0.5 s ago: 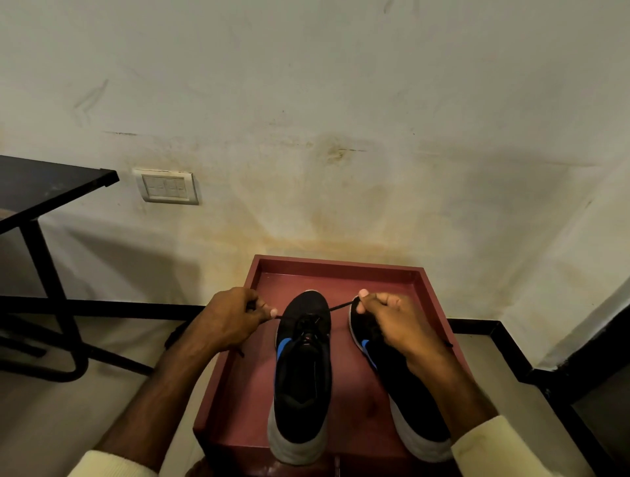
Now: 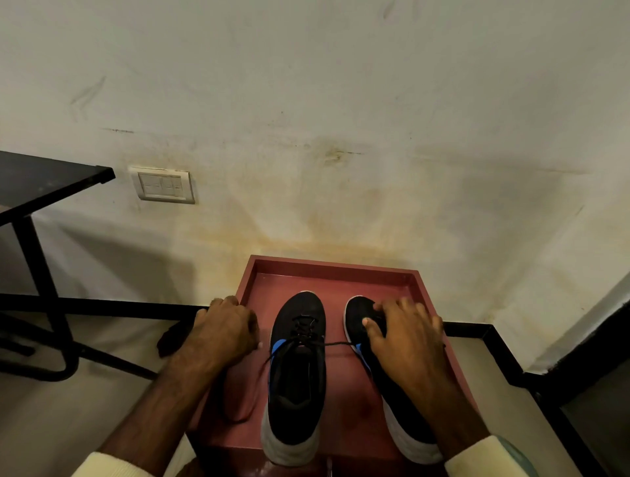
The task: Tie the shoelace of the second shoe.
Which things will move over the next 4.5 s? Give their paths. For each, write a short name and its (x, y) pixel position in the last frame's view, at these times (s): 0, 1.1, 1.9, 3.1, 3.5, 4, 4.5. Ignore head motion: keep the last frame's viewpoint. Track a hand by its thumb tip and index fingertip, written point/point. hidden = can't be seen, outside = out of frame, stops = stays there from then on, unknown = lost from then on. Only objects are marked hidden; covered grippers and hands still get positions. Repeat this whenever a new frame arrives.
black shoelace: (303, 340) (305, 331) (305, 318) (294, 320) (302, 318) (306, 317) (303, 326)
left hand: (266, 335)/(255, 327) (284, 291)/(283, 278) (303, 311)/(308, 302) (294, 305)/(294, 301) (299, 306)/(300, 301) (304, 312)/(307, 305) (311, 318)/(301, 312)
right hand: (367, 311)/(374, 309) (348, 299)/(343, 286) (318, 304)/(310, 321) (336, 288)/(349, 263) (304, 319)/(310, 312) (313, 315)/(323, 306) (304, 326)/(302, 311)

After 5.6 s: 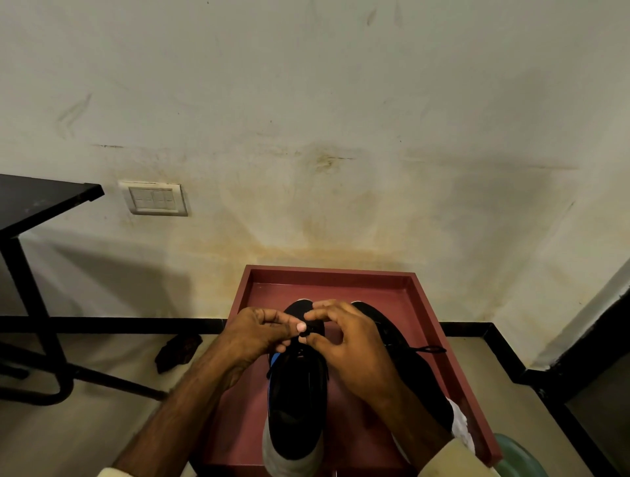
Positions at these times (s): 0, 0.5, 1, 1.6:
black shoelace: (301, 336) (301, 342) (301, 351) (316, 352)
left hand: (303, 329)/(299, 330) (278, 341)/(265, 339) (267, 354)/(256, 351) (304, 359)/(305, 323)
right hand: (305, 334)/(304, 319) (330, 329)/(332, 342) (341, 347)/(346, 350) (415, 373)/(398, 334)

